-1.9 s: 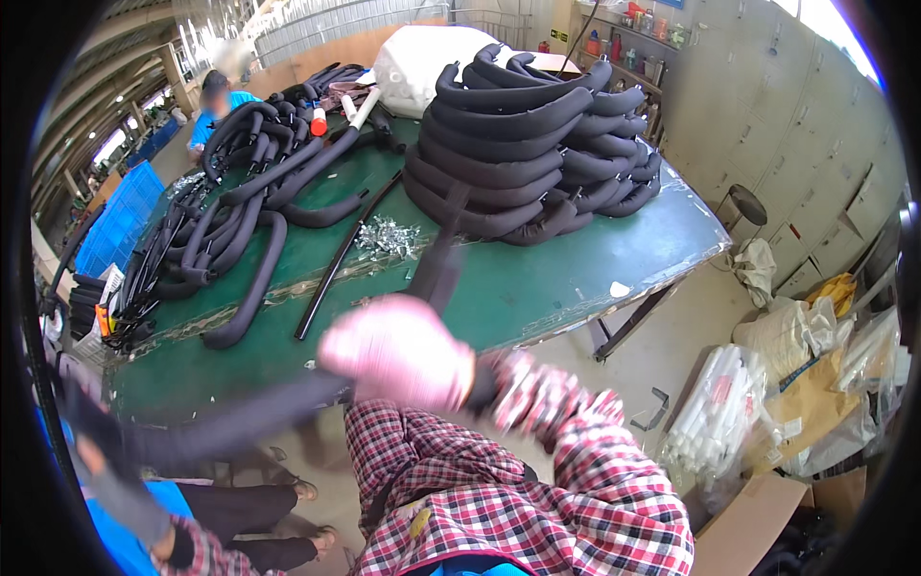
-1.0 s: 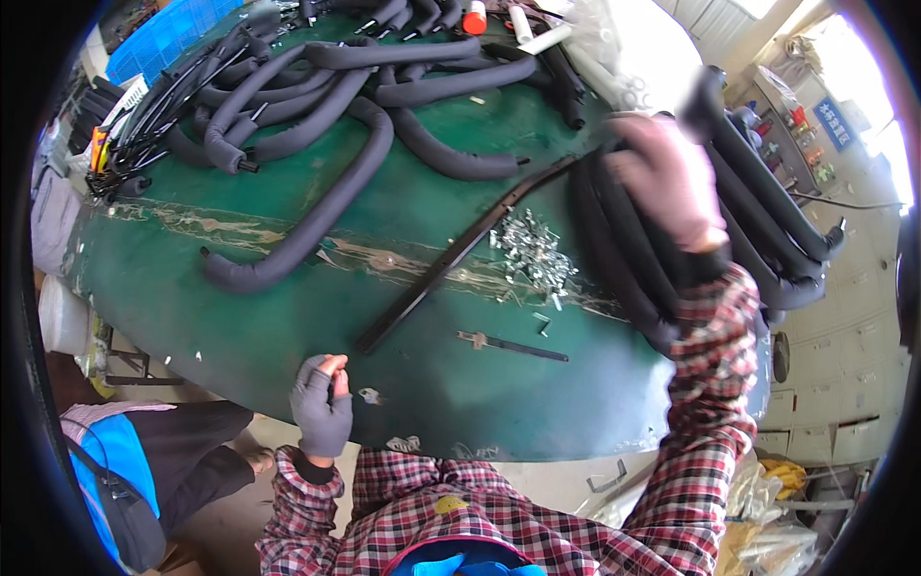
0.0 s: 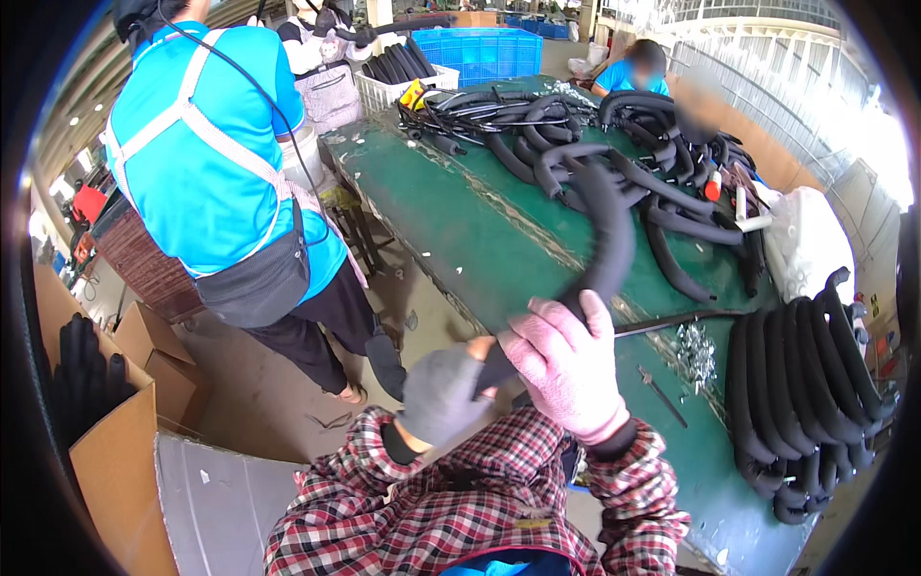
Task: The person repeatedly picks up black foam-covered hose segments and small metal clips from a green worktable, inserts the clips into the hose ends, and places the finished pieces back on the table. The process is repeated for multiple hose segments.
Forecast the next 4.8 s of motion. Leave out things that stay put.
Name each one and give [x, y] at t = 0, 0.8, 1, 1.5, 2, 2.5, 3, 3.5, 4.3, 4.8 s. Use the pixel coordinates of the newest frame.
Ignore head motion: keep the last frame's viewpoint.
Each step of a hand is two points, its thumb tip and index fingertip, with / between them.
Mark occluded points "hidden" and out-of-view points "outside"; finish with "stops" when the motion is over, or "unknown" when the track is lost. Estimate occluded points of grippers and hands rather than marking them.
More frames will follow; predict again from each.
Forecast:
black foam-covered curved hose: [583, 295] [469, 390] [488, 397] [499, 398] [505, 396] [487, 397] [487, 394] [485, 394] [519, 407] [523, 411]
small metal clip: hidden hidden hidden hidden [526, 401] [520, 401] [514, 400] [507, 400] [557, 377] [545, 382]
left hand: [491, 388]/[490, 339] [480, 403]/[477, 372] [499, 410]/[503, 379] [514, 413]/[516, 381] [511, 407]/[509, 379] [497, 407]/[490, 381] [496, 405]/[489, 380] [504, 403]/[498, 372] [530, 411]/[532, 382] [532, 417]/[538, 387]
right hand: [529, 362]/[527, 338] [452, 441]/[459, 408] [595, 434]/[597, 421] [668, 370]/[671, 361] [523, 403]/[522, 398] [505, 403]/[491, 385] [513, 397]/[477, 386] [523, 398]/[504, 387] [573, 368]/[544, 370] [573, 383]/[543, 381]

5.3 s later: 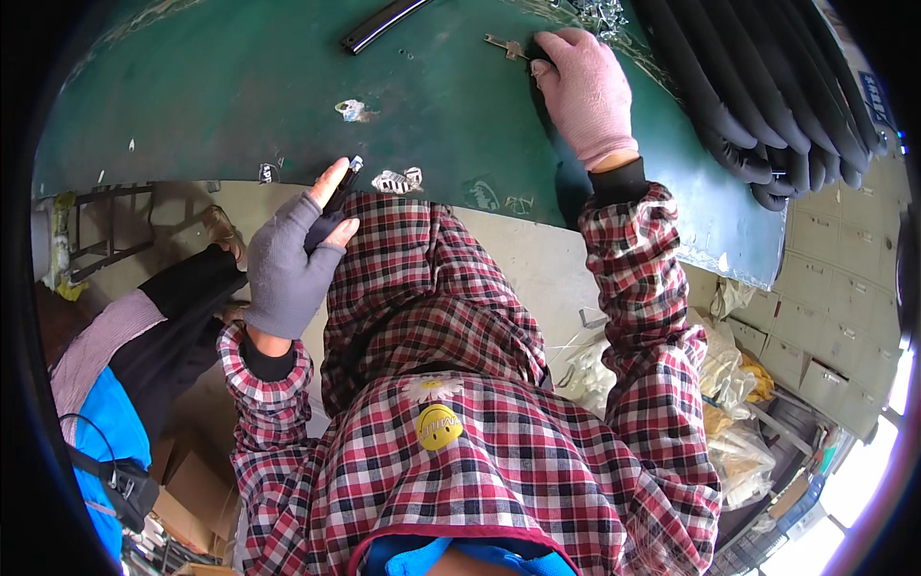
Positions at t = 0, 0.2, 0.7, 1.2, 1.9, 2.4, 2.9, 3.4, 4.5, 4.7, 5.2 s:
black foam-covered curved hose: [325, 223] [324, 221] [327, 218] [338, 237] [347, 248] [343, 245] [342, 229] [221, 356] [307, 280] [304, 287] [295, 297]
thin flat metal insertion tool: [527, 58] [516, 86] [495, 117] [408, 158] [406, 174] [372, 181] [380, 173] [585, 130] stops
small metal clip: [355, 163] [358, 163] [362, 165] [375, 177] [384, 192] hidden hidden hidden hidden hidden hidden
small metal clip: hidden hidden hidden hidden hidden hidden hidden hidden [588, 86] [571, 72] [434, 168]
left hand: [346, 223]/[341, 158] [348, 223]/[344, 160] [345, 215]/[341, 164] [358, 230]/[355, 172] [362, 244]/[362, 179] [362, 241]/[361, 175] [364, 228]/[364, 172] [150, 412]/[104, 358] [334, 279]/[305, 229] [336, 286]/[302, 235] [327, 293]/[288, 261]
right hand: [540, 58]/[540, 41] [532, 90]/[531, 77] [490, 140]/[485, 124] [412, 167]/[417, 152] [412, 170]/[428, 160] [381, 179]/[406, 169] [385, 173]/[409, 163] [501, 134]/[505, 110] [617, 113]/[617, 96] [589, 96]/[576, 79] [455, 196]/[446, 176]

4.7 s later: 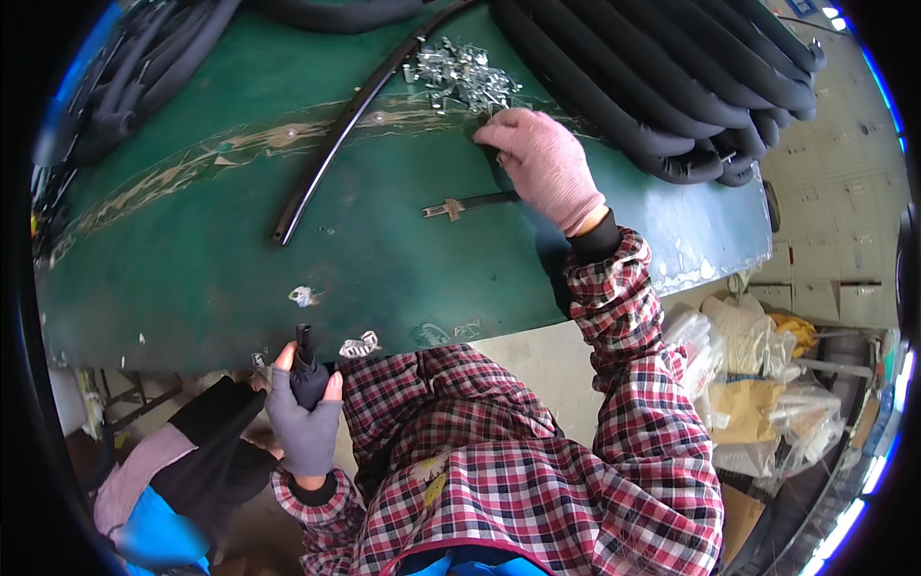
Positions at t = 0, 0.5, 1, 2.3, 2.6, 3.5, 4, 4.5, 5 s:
black foam-covered curved hose: [308, 382] [301, 391] [319, 382] [323, 406] [312, 397] [353, 384] [343, 371] [326, 359] [332, 357]
thin flat metal insertion tool: [479, 202] [479, 202] [479, 202] [479, 202] [479, 202] [479, 202] [479, 202] [481, 219] [409, 271]
small metal clip: [482, 132] [377, 267] hidden hidden [325, 371] [342, 339] [350, 309] [339, 307] [344, 304]
left hand: [335, 376]/[297, 340] [326, 384]/[289, 364] [340, 375]/[303, 353] [341, 402]/[310, 383] [333, 392]/[300, 369] [370, 378]/[331, 355] [358, 359]/[324, 326] [348, 357]/[322, 306] [346, 356]/[326, 306]
right hand: [505, 148]/[488, 138] [397, 288]/[388, 272] [352, 374]/[324, 362] [335, 391]/[309, 386] [331, 383]/[320, 367] [358, 344]/[341, 349] [365, 332]/[329, 317] [501, 211]/[495, 200] [428, 277]/[412, 266]

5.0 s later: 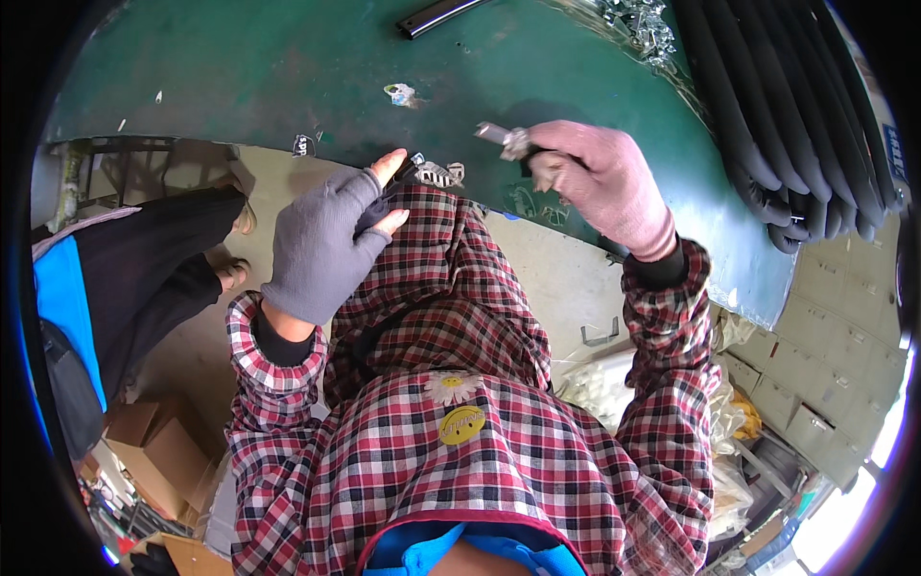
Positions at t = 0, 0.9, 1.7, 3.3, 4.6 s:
black foam-covered curved hose: [377, 210] [397, 236] [396, 233] [277, 352] hidden
thin flat metal insertion tool: [532, 148] [470, 173] [461, 173] [561, 86] [561, 86]
small metal clip: [417, 158] [436, 192] hidden hidden hidden
left hand: [392, 216]/[401, 148] [405, 246]/[423, 169] [405, 239]/[425, 172] unknown
right hand: [538, 168]/[525, 149] [474, 177]/[489, 170] [467, 181]/[490, 173] [372, 282]/[365, 257] outside

